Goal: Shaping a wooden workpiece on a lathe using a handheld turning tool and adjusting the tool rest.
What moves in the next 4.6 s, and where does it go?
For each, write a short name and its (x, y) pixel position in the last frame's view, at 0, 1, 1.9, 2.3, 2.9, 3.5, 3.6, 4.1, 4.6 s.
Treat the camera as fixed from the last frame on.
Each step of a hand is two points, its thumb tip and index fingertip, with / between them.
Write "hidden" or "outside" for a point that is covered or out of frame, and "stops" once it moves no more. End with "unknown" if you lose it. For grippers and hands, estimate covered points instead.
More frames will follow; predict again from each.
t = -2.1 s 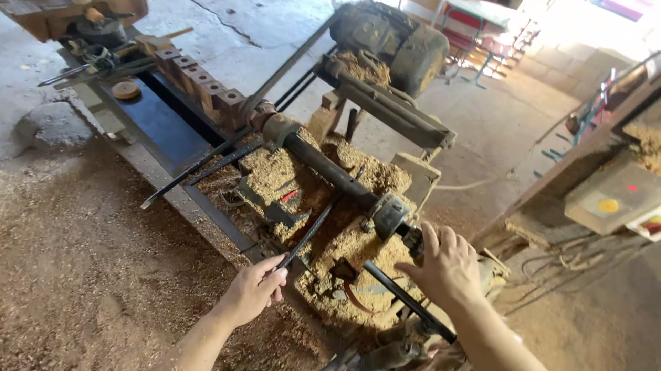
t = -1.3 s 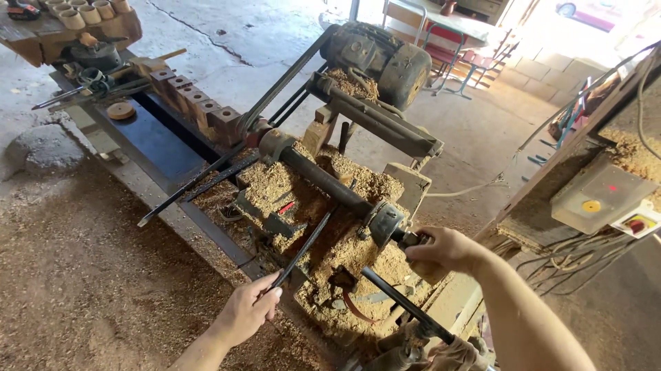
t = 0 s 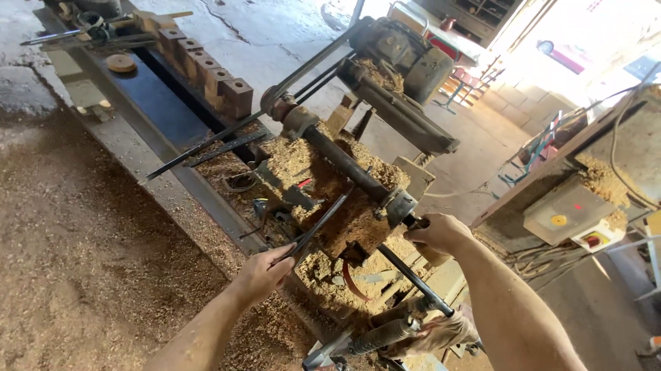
long dark tool with looped end: (303, 242) (314, 233) (329, 231) stops
rounded wooden workpiece: (434, 248) (444, 240) (454, 244) (447, 247) (457, 244) (458, 244) (458, 244) (459, 244) (452, 250)
left hand: (291, 257)/(292, 245) (299, 259)/(294, 241) (445, 266)/(457, 232) (434, 237)/(461, 228) (441, 264)/(460, 222) (431, 245)/(461, 223) (427, 245)/(461, 221) (432, 247)/(464, 224) (419, 243)/(461, 222)
right hand: (404, 237)/(418, 235) (457, 216)/(446, 225) (477, 230)/(460, 235) (472, 229)/(456, 228) (459, 243)/(460, 226) (467, 245)/(461, 231) (480, 239)/(466, 231) (462, 250)/(466, 230) (479, 238)/(452, 233)

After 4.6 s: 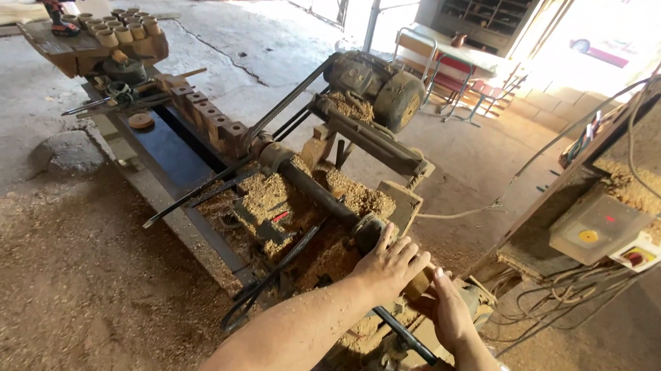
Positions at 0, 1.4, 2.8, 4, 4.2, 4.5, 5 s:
rounded wooden workpiece: (418, 282) (418, 274) (418, 272) (428, 273) stops
left hand: (387, 276)/(428, 251) (390, 273)/(406, 276) (395, 258)/(414, 271) (394, 257)/(406, 259) stops
right hand: (439, 269)/(418, 264) (420, 287)/(430, 263) (432, 274)/(440, 258) (430, 274)/(435, 263) (443, 264)/(431, 265) (441, 272)/(438, 262) (429, 276)/(436, 266)

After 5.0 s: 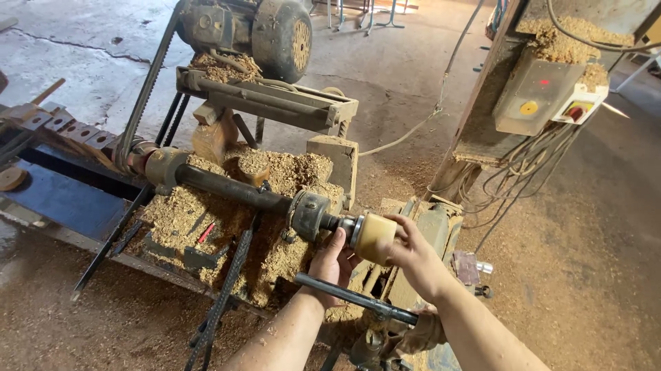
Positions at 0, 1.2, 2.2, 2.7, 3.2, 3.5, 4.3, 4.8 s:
right hand: (377, 242)/(385, 219) (386, 236)/(388, 211) (387, 235)/(385, 213) (387, 222)/(372, 235) (384, 251)/(385, 214) (388, 232)/(389, 218) (371, 260)/(380, 221) (391, 227)/(383, 218)

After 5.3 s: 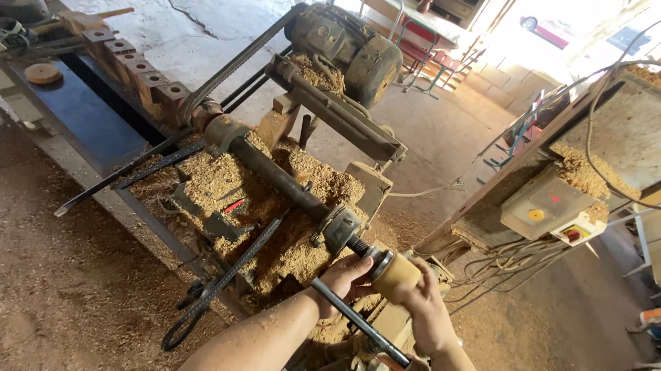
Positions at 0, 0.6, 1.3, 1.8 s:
right hand: (397, 296)/(406, 260) (392, 297)/(409, 260) (411, 276)/(407, 261) (425, 280)/(407, 258)

